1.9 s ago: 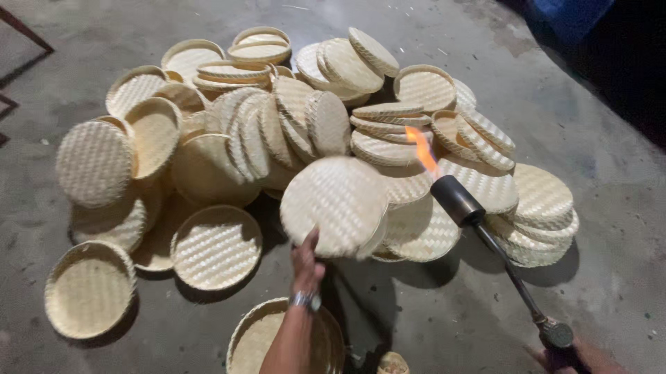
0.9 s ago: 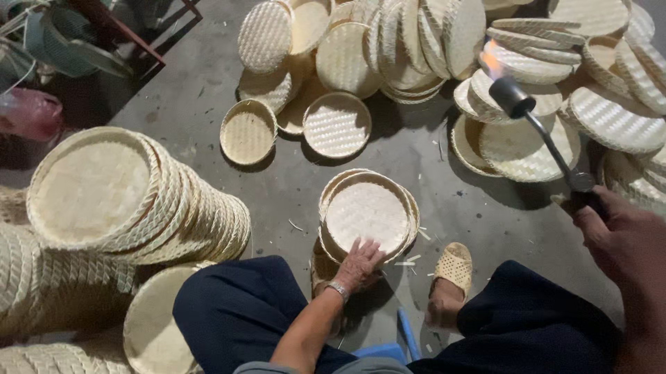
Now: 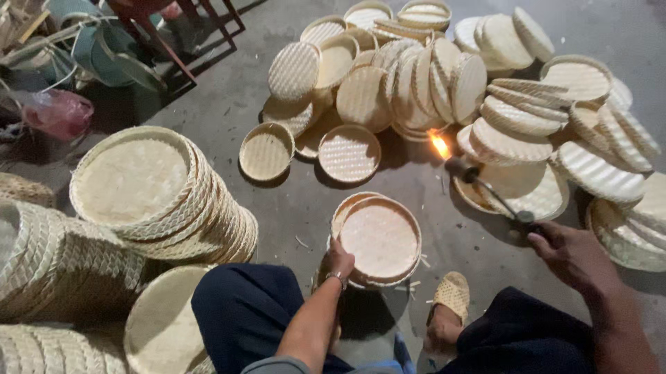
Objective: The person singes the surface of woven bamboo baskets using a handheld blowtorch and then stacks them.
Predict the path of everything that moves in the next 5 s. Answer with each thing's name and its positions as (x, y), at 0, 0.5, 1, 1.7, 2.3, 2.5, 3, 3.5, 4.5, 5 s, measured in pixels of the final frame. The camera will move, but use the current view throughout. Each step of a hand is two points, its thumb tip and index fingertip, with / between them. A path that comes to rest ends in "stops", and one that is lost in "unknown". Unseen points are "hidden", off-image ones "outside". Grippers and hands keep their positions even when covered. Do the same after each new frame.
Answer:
handheld gas blowtorch: (493, 195) (487, 196) (446, 217) (442, 196) (462, 178) (461, 177) (460, 176) (450, 171) (404, 173) (406, 192)
round woven bamboo basket: (379, 240) (386, 243) (346, 154) (333, 140) (342, 155) (346, 160) (353, 173) (359, 186) (367, 184) (348, 166)
left hand: (351, 248)/(333, 231) (363, 244)/(353, 237) (327, 190)/(320, 190) (298, 174)/(296, 171) (302, 179)/(301, 176) (304, 178)/(304, 173) (308, 181)/(309, 172) (314, 182)/(313, 172) (321, 186)/(324, 175) (303, 184)/(305, 175)
right hand: (534, 238)/(536, 230) (522, 234)/(523, 223) (490, 248)/(493, 236) (492, 227)/(493, 218) (501, 217)/(504, 212) (502, 214)/(505, 211) (499, 212)/(501, 208) (489, 206)/(491, 202) (445, 207)/(441, 199) (455, 223)/(448, 218)

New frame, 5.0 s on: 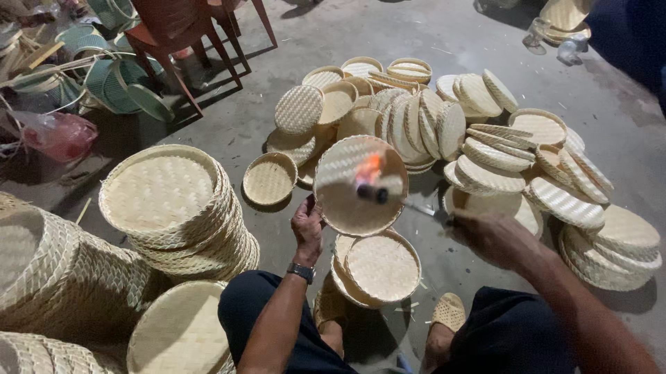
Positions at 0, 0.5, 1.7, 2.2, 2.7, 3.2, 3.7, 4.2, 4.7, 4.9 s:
handheld gas blowtorch: (414, 207) (428, 175) (466, 148) (444, 165) (409, 214) (401, 238) (423, 219) (434, 217) (443, 214) (443, 209)
round woven bamboo basket: (360, 186) (363, 188) (449, 241) (454, 270) (383, 207) (333, 173) (324, 178) (337, 186) (340, 193) (343, 197)
left hand: (319, 201)/(320, 193) (320, 202)/(322, 197) (383, 258)/(368, 232) (394, 223)/(402, 216) (336, 212)/(341, 208) (300, 207)/(298, 199) (288, 205)/(288, 203) (287, 194)/(288, 190) (287, 187)/(289, 183) (290, 189)/(292, 184)
right hand: (459, 232)/(452, 230) (469, 208)/(471, 200) (498, 207)/(505, 198) (487, 212)/(498, 203) (452, 243)/(460, 236) (449, 261)/(453, 253) (464, 246)/(468, 241) (478, 247)/(480, 241) (485, 246)/(485, 240) (486, 243)/(485, 235)

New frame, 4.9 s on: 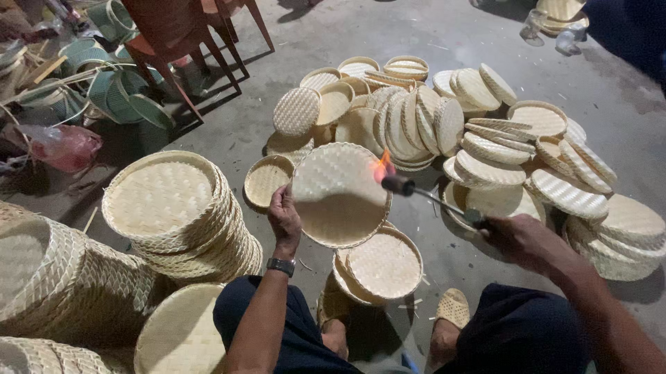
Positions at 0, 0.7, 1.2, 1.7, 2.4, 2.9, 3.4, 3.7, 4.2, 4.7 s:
handheld gas blowtorch: (439, 203) (452, 209) (422, 190) (454, 153) (439, 156) (436, 189) (455, 180) (444, 177) (423, 197) (433, 190)
round woven bamboo basket: (340, 195) (348, 197) (374, 209) (421, 236) (432, 214) (372, 193) (365, 187) (359, 185) stops
left hand: (287, 189)/(290, 184) (297, 191)/(298, 187) (317, 196)/(320, 191) (354, 221)/(359, 219) (421, 251)/(429, 250) (336, 201)/(341, 191) (318, 196)/(322, 187) (308, 195)/(310, 182) (315, 196)/(321, 186) (311, 202)/(319, 189)
right hand: (483, 234)/(481, 227) (487, 240)/(489, 236) (460, 226)/(456, 220) (478, 206)/(482, 208) (470, 206)/(467, 200) (481, 233)/(474, 233) (493, 224)/(487, 217) (492, 224)/(485, 222) (472, 236)/(464, 230) (469, 229)/(465, 221)

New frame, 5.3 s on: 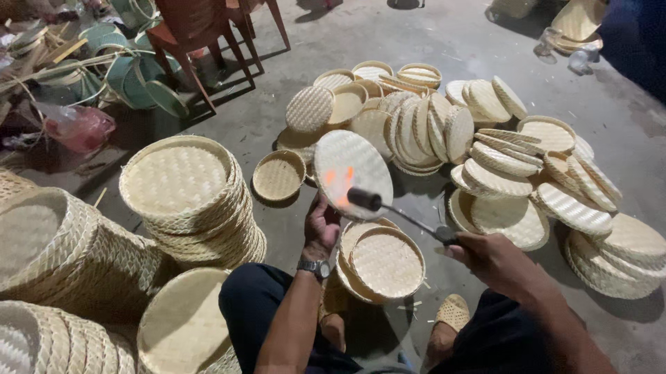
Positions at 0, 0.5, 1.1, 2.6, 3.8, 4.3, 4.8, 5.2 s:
handheld gas blowtorch: (409, 219) (433, 215) (452, 202) (428, 228) hidden hidden hidden (478, 186)
round woven bamboo basket: (353, 175) (328, 175) (334, 168) (370, 191) (182, 320) (194, 318) (206, 296) (206, 296)
left hand: (322, 194)/(330, 181) (291, 191)/(299, 178) (285, 186)/(293, 174) (334, 186)/(342, 177) (226, 344)/(230, 326) (237, 332)/(240, 322) (247, 270)/(234, 253) (373, 259)/(356, 241)
right hand: (450, 253)/(447, 247) (471, 254)/(464, 244) (493, 249)/(484, 239) (476, 255)/(468, 249) unknown

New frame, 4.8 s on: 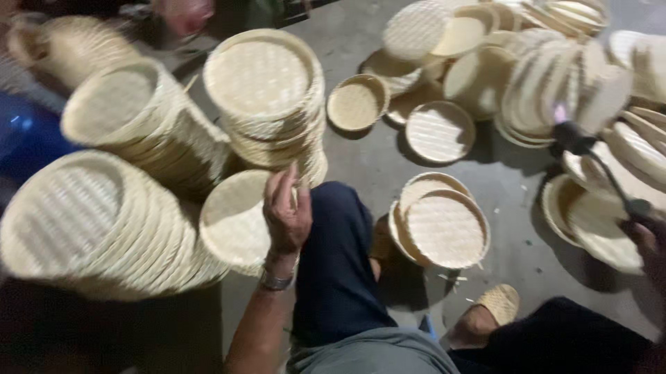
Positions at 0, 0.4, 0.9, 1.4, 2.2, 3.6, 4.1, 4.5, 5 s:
handheld gas blowtorch: hidden (615, 180) (626, 192) (611, 188) (563, 171) (587, 178) (592, 178) (591, 159) (574, 149)
round woven bamboo basket: (446, 229) (450, 231) (449, 233) (454, 204) (452, 64) (455, 114) (455, 131) (456, 142) (466, 147)
left hand: (305, 192)/(297, 171) (433, 221)/(420, 197) (425, 244)/(414, 238) (431, 218)/(423, 212) (409, 108)/(406, 105) (400, 113)/(400, 101) (403, 119)/(408, 106) (408, 126)/(414, 113) (418, 130)/(422, 116)

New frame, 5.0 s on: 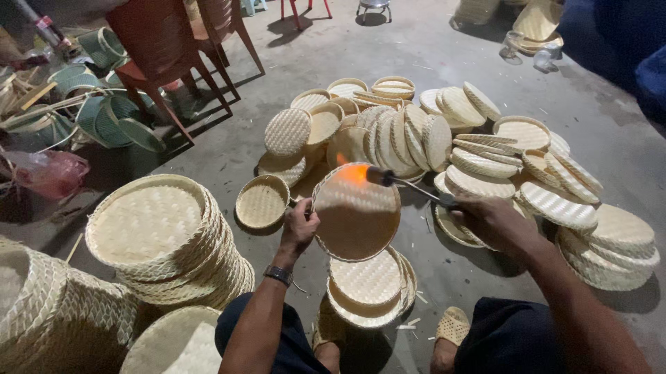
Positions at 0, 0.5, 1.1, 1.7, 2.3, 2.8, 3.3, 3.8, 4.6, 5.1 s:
handheld gas blowtorch: (418, 189) (421, 206) (430, 199) (462, 164) (452, 160) (434, 180) (411, 233) (401, 240) (424, 229) (428, 236)
round woven bamboo basket: (356, 211) (356, 193) (350, 193) (415, 237) (435, 252) (433, 280) (338, 188) (305, 182) (324, 185) (327, 194)
left hand: (313, 212)/(312, 200) (320, 214)/(316, 198) (341, 245)/(337, 235) (400, 296)/(392, 275) (381, 277)/(369, 259) (364, 255)/(377, 244) (307, 225)/(312, 223) (284, 227)/(289, 222) (282, 211)/(289, 208) (281, 205)/(288, 208)
right hand: (454, 217)/(451, 212) (454, 241)/(453, 237) (460, 241)/(463, 230) (481, 217)/(480, 214) (488, 229)/(485, 217) (478, 232)/(474, 220) (450, 263)/(454, 257) (445, 266)/(451, 258) (468, 257)/(465, 249) (470, 265)/(466, 262)

